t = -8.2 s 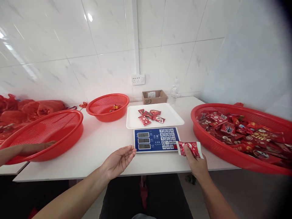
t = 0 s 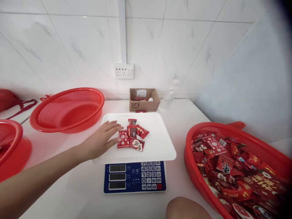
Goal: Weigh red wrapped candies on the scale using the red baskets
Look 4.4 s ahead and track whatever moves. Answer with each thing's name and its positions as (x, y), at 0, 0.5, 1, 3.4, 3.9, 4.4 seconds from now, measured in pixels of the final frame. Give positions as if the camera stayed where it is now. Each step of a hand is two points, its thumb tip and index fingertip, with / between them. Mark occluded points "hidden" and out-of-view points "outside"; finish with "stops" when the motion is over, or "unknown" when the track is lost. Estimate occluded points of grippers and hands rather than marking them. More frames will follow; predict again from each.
red candy packet with white ends: hidden hidden (212, 124) hidden hidden (282, 153)
red candy packet with pale dots: (123, 139) (124, 139) (123, 140) hidden hidden (70, 124)
left hand: (121, 140)/(124, 129) (125, 140)/(125, 131) (124, 140)/(126, 132) (137, 136)/(137, 128) (139, 147)/(141, 130) (139, 147)/(140, 139)

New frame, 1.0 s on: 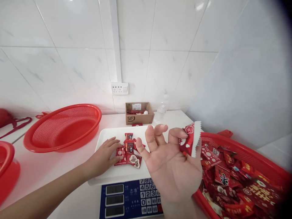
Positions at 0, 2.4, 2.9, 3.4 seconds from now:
red candy packet with white ends: (191, 139) hidden hidden (241, 161)
red candy packet with pale dots: (120, 156) hidden hidden (67, 142)
left hand: (121, 156)/(123, 147) (134, 151)/(134, 142) (137, 163)/(138, 145) (136, 163)/(138, 154)

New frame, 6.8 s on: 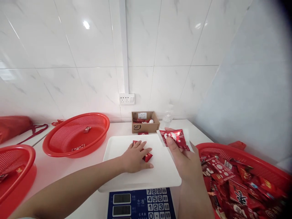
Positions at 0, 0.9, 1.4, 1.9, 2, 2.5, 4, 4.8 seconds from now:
red candy packet with white ends: (174, 139) (147, 150) (143, 157) (144, 151) (143, 150) (140, 145) (124, 159) (124, 160)
bunch of small red and black candies: (144, 153) (97, 128) (88, 141) stops
left hand: (153, 167)/(151, 149) (101, 128)/(97, 131) (122, 141)/(122, 135) (143, 157)/(145, 141) (141, 155)/(145, 139) (141, 149)/(140, 138) (120, 159)/(123, 158) (117, 159)/(120, 156)
right hand: (168, 135)/(165, 130) (145, 149)/(144, 139) (149, 145)/(147, 137) (150, 145)/(148, 137) (149, 147)/(146, 138) (147, 146)/(142, 142) (172, 169)/(169, 164) unknown

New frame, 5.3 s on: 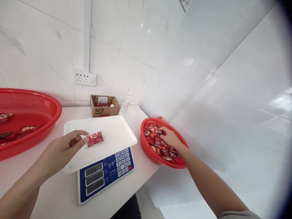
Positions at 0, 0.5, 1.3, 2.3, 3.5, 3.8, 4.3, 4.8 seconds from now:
bunch of small mixed red candies: (161, 132) (111, 130) (101, 135) (100, 136) (105, 138) stops
left hand: (88, 139)/(88, 136) (88, 139)/(89, 137) (90, 145)/(93, 138) (95, 148)/(96, 136) (92, 143)/(94, 132) stops
right hand: (162, 136)/(158, 131) (117, 128)/(115, 125) (114, 136)/(111, 132) (112, 130)/(107, 130) (149, 148)/(143, 140) (148, 146)/(145, 143) (147, 148)/(142, 138) (147, 145)/(144, 140)

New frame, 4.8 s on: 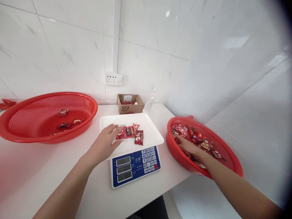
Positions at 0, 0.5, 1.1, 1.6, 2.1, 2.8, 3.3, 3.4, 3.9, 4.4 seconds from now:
handful of red candy packets: hidden hidden (185, 132) (182, 136) (186, 134) (193, 131) (151, 143) (137, 147) (141, 131) (149, 124)
dark red candy packet with white label: hidden hidden hidden hidden hidden hidden (137, 136) (124, 139) (114, 130) hidden
left hand: (122, 138)/(122, 128) (121, 138)/(122, 128) (121, 138)/(121, 128) (122, 138)/(122, 129) (122, 138)/(123, 130) (122, 139)/(122, 130) (130, 136)/(129, 125) (128, 135)/(128, 126) (116, 124)/(113, 120) (133, 117)/(137, 110)
right hand: (175, 146)/(171, 140) (173, 145)/(171, 141) (182, 134)/(183, 130) (180, 140)/(178, 134) unknown

